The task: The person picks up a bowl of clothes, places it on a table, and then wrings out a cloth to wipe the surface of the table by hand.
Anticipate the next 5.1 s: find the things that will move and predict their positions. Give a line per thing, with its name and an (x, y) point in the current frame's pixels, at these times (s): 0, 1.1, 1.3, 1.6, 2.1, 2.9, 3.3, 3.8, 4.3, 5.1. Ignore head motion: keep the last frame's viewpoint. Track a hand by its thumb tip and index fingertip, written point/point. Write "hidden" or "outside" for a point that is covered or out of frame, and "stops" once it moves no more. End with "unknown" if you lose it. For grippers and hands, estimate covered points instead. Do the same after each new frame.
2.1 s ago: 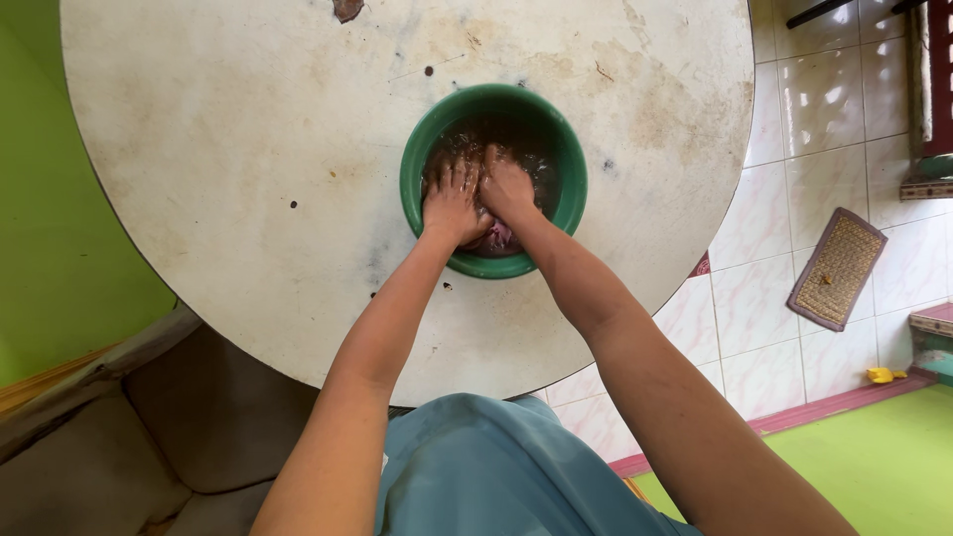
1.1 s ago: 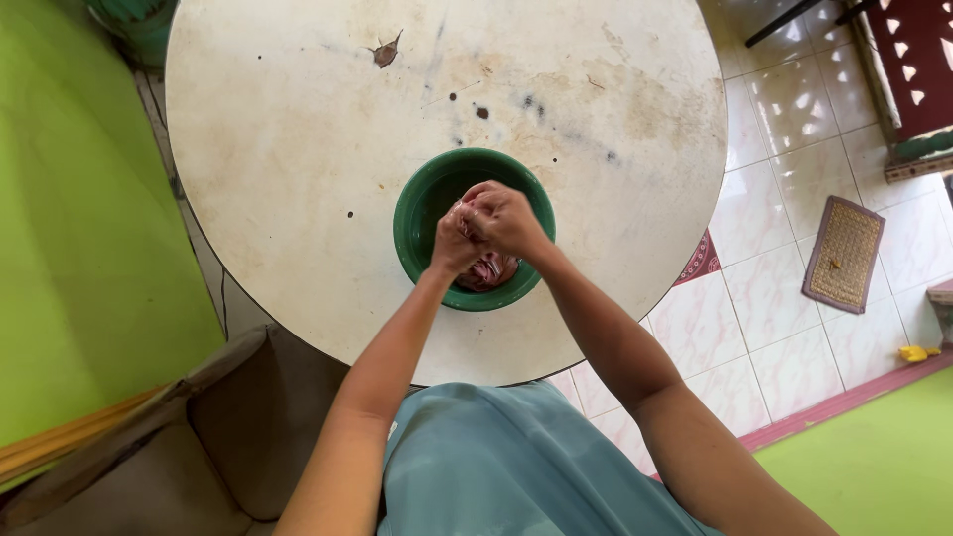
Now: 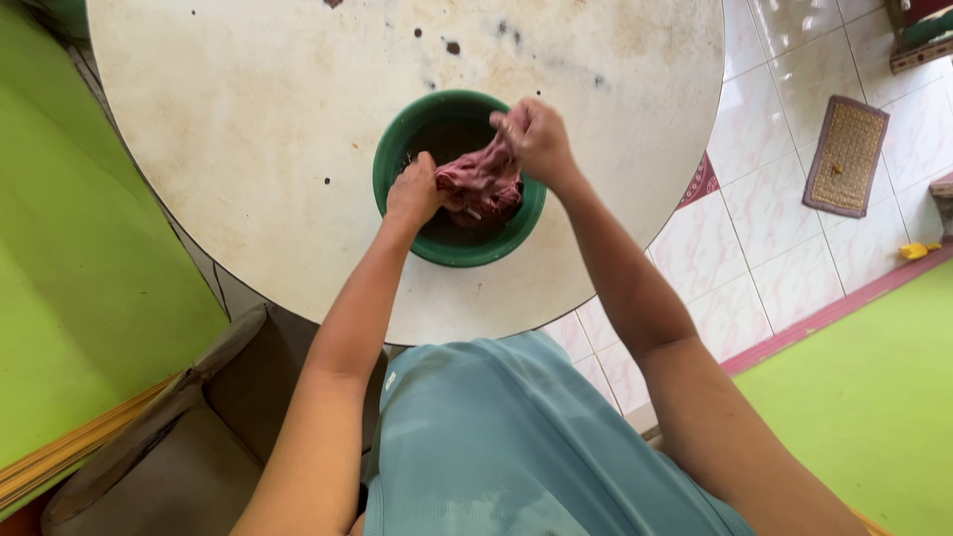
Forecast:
pink cloth: (482, 182) (460, 181) (462, 179) (459, 170) (471, 164) (495, 153) (516, 150) (519, 142) (466, 161) (480, 178)
left hand: (449, 194)/(430, 170) (453, 157)/(452, 154) (461, 154)/(454, 153) (483, 156)/(474, 153) (498, 167)/(485, 103) (471, 122)/(446, 86) (536, 134)/(521, 88) (544, 133)/(532, 90) (423, 169)/(414, 146) (500, 209)/(501, 153)
right hand: (495, 117)/(517, 133) (454, 188)/(460, 158) (463, 174)/(465, 150) (472, 183)/(475, 150) (482, 116)/(471, 130) (554, 201)/(542, 195) (486, 204)/(518, 128) (480, 219)/(483, 140) (482, 176)/(486, 144) (463, 201)/(462, 134)

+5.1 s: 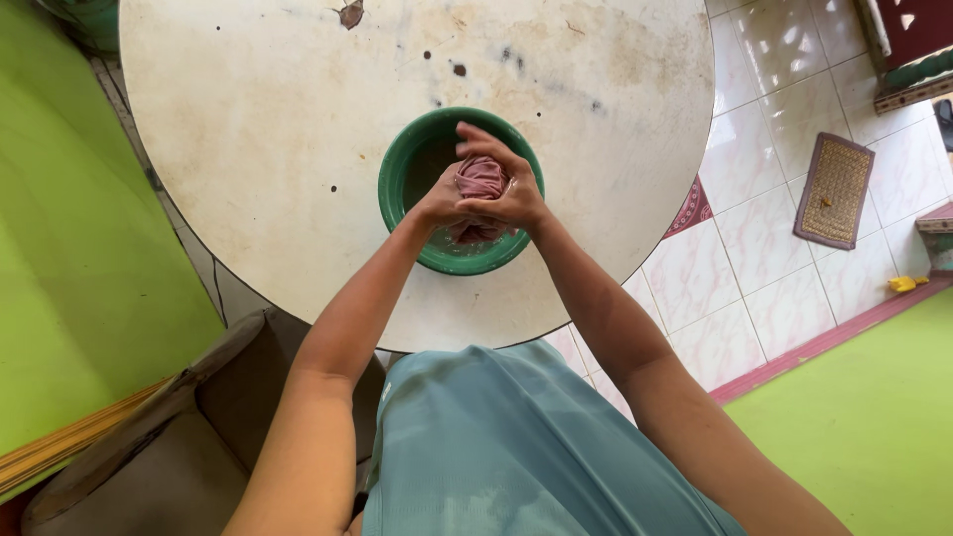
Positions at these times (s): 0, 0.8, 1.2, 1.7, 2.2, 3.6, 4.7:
pink cloth: (479, 188) (477, 187) (489, 177) (491, 155) (502, 153) (495, 147) (506, 132)
left hand: (498, 218)/(500, 167) (501, 198)/(488, 184) (507, 195)/(493, 177) (517, 177)/(506, 129) (524, 169)/(507, 123) (492, 211)/(499, 189) (490, 202)/(498, 164)
right hand: (462, 206)/(464, 144) (464, 175)/(476, 167) (469, 164)/(491, 163) (492, 225)/(472, 149) (469, 206)/(470, 176) (462, 182)/(496, 133) (478, 183)/(472, 152)

